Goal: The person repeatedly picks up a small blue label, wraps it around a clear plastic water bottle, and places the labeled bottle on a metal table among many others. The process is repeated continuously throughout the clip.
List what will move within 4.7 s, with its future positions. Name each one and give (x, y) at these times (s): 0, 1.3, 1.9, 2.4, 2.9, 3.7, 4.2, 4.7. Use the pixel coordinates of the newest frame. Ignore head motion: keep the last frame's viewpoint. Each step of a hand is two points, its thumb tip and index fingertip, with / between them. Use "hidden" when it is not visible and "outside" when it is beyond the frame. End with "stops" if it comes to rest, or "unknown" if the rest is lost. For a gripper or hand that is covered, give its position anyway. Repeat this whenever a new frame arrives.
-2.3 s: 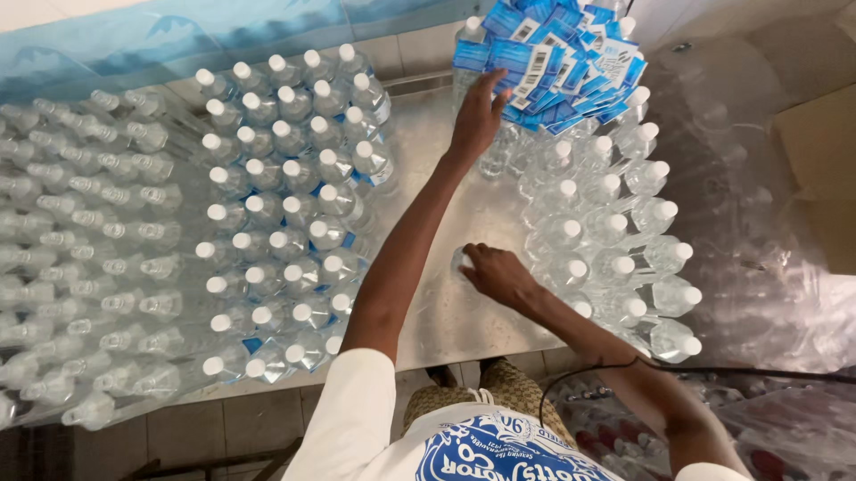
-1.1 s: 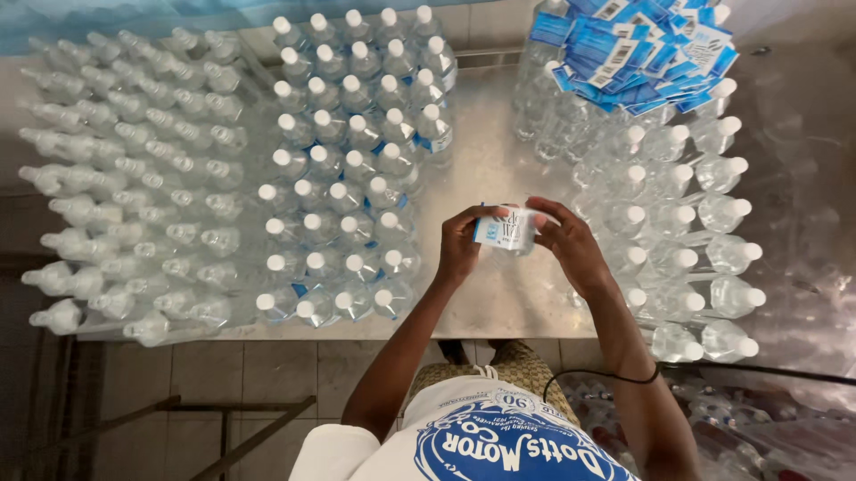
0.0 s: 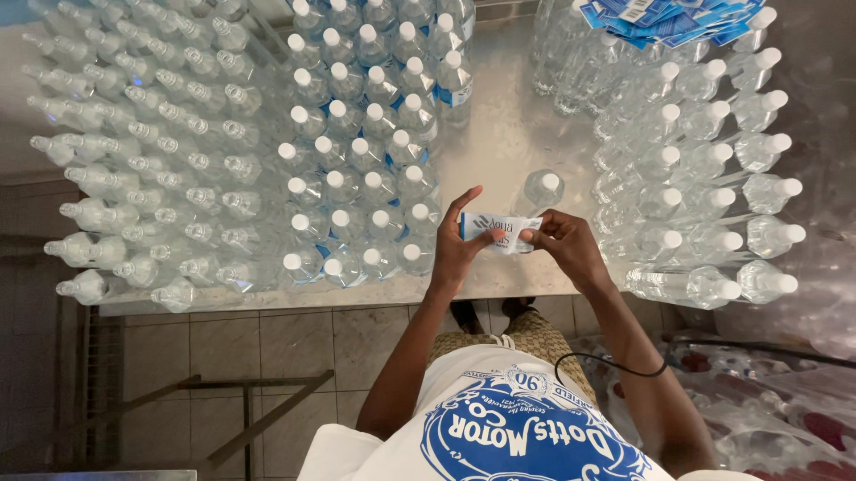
blue and white sleeve label: (500, 232) (510, 221) (540, 217) (550, 189) (549, 188) (544, 203) stops
left hand: (500, 234)/(473, 186) (490, 226)/(493, 219) (504, 200)/(514, 188) (541, 177)/(544, 163) (533, 184)/(531, 163) (530, 192)/(529, 170) (527, 188)/(528, 171) (523, 192)/(525, 175)
right hand: (520, 235)/(530, 233) (541, 209)/(517, 219) (569, 206)/(554, 214) (564, 168)/(569, 164) (533, 209)/(574, 162) (528, 212)/(568, 178) stops

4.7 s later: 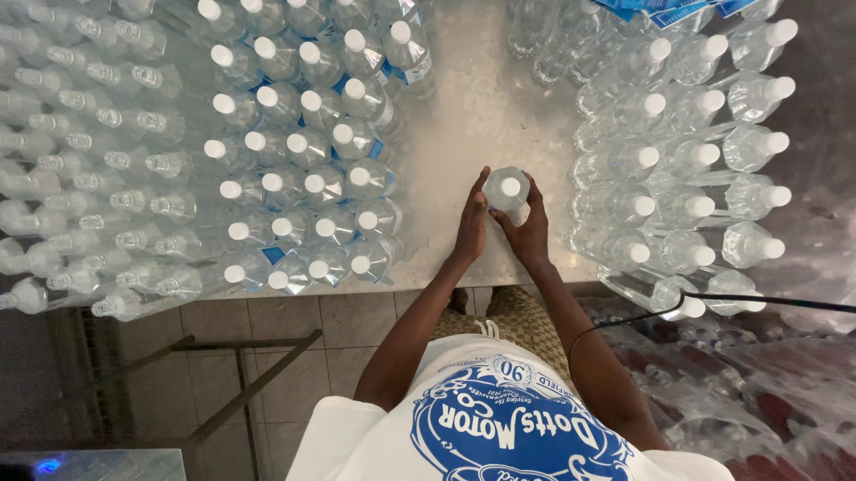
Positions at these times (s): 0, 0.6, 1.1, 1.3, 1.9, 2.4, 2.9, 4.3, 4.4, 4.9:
clear water bottle with white cap: (507, 190) (509, 189) (501, 192) (490, 183) (406, 98) stops
blue and white sleeve label: (510, 203) (511, 204) (494, 199) (487, 193) (407, 112) stops
clear water bottle with white cap: hidden hidden hidden hidden hidden hidden (605, 249) (564, 250) (537, 244) (465, 228)
blue and white sleeve label: hidden hidden hidden hidden hidden outside outside (466, 256) (465, 260) (442, 255)
left hand: (481, 192)/(487, 167) (481, 197)/(487, 170) (475, 209)/(468, 183) (459, 236)/(451, 212) (447, 246)/(441, 226) (472, 227)/(473, 212) (488, 214)/(495, 202) (468, 260)/(464, 245) (465, 264)/(458, 256) (446, 253)/(445, 245)
right hand: (488, 211)/(531, 173) (488, 211)/(532, 174) (489, 206)/(507, 172) (481, 181)/(500, 163) (398, 96)/(399, 72) outside outside (562, 245)/(588, 244) (545, 241)/(568, 234) (459, 238)/(475, 222)

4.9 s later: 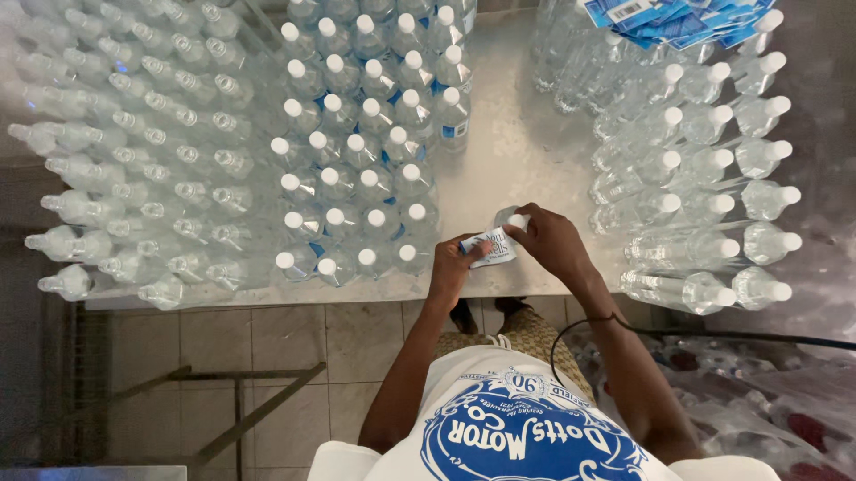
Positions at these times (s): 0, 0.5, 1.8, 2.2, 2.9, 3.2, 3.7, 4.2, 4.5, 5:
blue and white sleeve label: (487, 249) (504, 249) (508, 257) (512, 260) (509, 247) (514, 255) (515, 253) (522, 220) (516, 223) (518, 229)
left hand: (492, 245)/(490, 239) (496, 240)/(498, 225) (506, 245)/(506, 234) (510, 254)/(502, 247) (486, 239)/(495, 213) (487, 235)/(503, 231) (505, 230)/(507, 220) (498, 202)/(508, 193) (505, 214)/(500, 196) (499, 221)/(496, 199)
right hand: (507, 229)/(519, 217) (530, 241)/(514, 242) (525, 255)/(530, 242) (525, 257)/(534, 244) (535, 249)/(537, 238) (546, 247)/(554, 238) (541, 251)/(547, 238) (538, 227)/(533, 209) (539, 227)/(531, 200) (510, 248)/(542, 195)

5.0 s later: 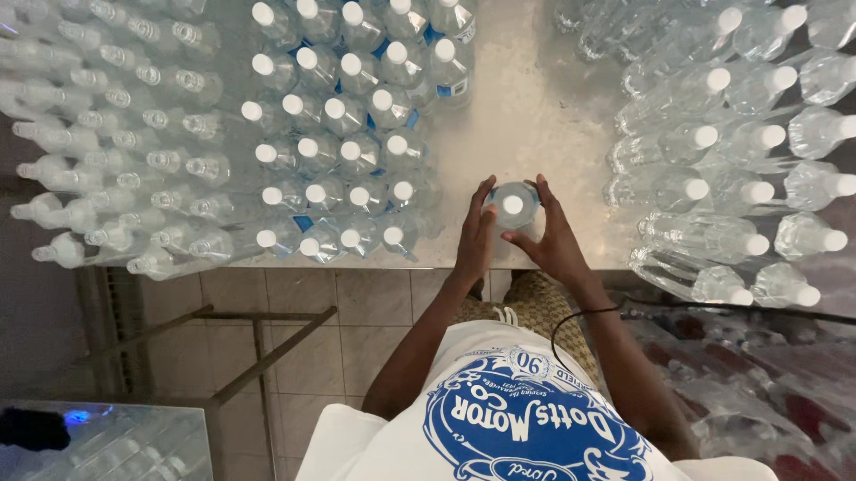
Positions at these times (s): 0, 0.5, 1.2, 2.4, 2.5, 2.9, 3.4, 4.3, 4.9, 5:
clear water bottle with white cap: (512, 206) (511, 204) (511, 206) (500, 211) (493, 209) (440, 137) (440, 116) stops
blue and white sleeve label: (514, 214) (515, 218) (514, 220) (493, 217) (487, 217) (439, 146) hidden hidden hidden hidden
blue and white sleeve label: hidden hidden hidden hidden hidden hidden hidden outside (555, 240) (547, 242)
left hand: (492, 206)/(492, 177) (488, 208)/(490, 179) (484, 210)/(489, 183) (477, 209)/(482, 202) (469, 208)/(474, 201) (461, 243)/(458, 228) (475, 230)/(470, 209) (520, 201)/(524, 185) (556, 238)/(559, 220) (554, 240)/(554, 221)
right hand: (502, 236)/(543, 176) (500, 228)/(535, 180) (497, 228)/(531, 185) (504, 220)/(504, 195) (499, 216)/(498, 192) (443, 140)/(447, 113) (511, 81)/(506, 51) outside (574, 232)/(588, 219) (570, 237)/(576, 215)

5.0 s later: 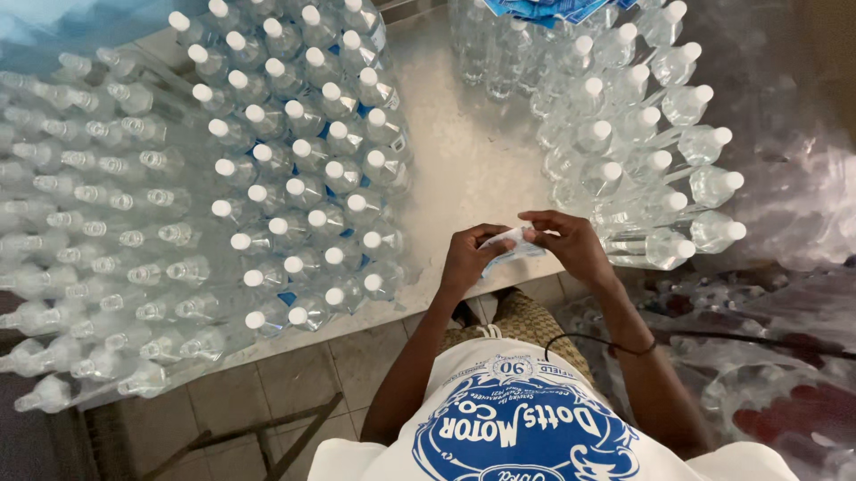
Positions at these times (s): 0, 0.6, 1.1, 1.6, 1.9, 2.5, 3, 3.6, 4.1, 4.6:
clear water bottle with white cap: (594, 178) (594, 178) (594, 178) (602, 180) (567, 192) (473, 219) stops
blue and white sleeve label: (510, 247) (497, 257) (514, 277) (474, 250) (453, 249) (463, 228) (488, 219) (470, 221) (477, 220) (482, 231)
left hand: (514, 244)/(510, 229) (506, 257)/(500, 243) (512, 273)/(509, 269) (479, 255)/(477, 245) (470, 240)/(467, 233) (459, 240)/(459, 209) (482, 224)/(483, 208) (470, 216)/(456, 191) (468, 218)/(461, 186) (465, 217)/(469, 192)
right hand: (526, 236)/(525, 216) (511, 255)/(517, 237) (513, 257)/(522, 242) (593, 176)/(621, 158) (563, 188)/(579, 178) (474, 228)/(478, 205) (515, 223)/(508, 206) (482, 243)/(487, 197) (483, 241)/(490, 195) (474, 259)/(499, 189)

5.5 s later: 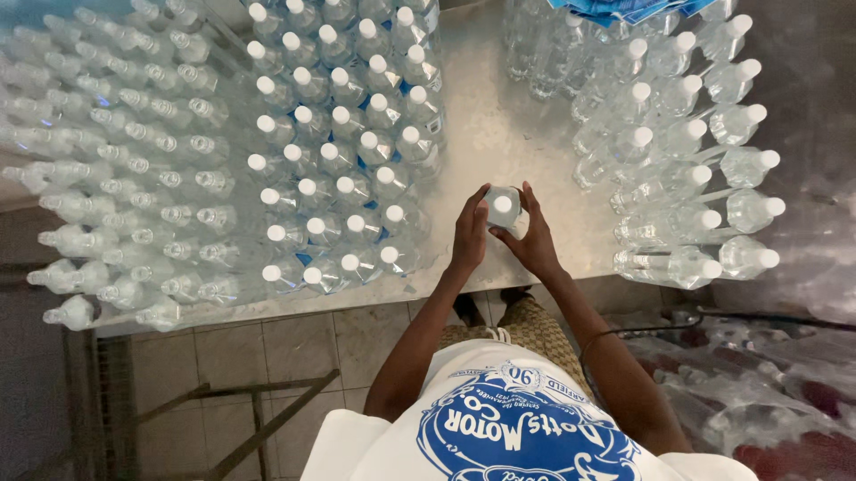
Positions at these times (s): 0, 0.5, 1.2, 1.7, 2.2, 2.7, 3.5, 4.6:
left hand: (483, 204)/(488, 185) (480, 206)/(486, 186) (478, 201)/(490, 189) (479, 196)/(493, 185) (478, 190)/(493, 181) (472, 194)/(493, 185) (472, 202)/(489, 188) (508, 233)/(478, 187)
right hand: (490, 232)/(529, 182) (486, 236)/(523, 184) (485, 233)/(522, 185) (485, 232)/(521, 185) (483, 232)/(516, 186) (483, 228)/(514, 188) (482, 232)/(512, 190) (507, 246)/(526, 188)

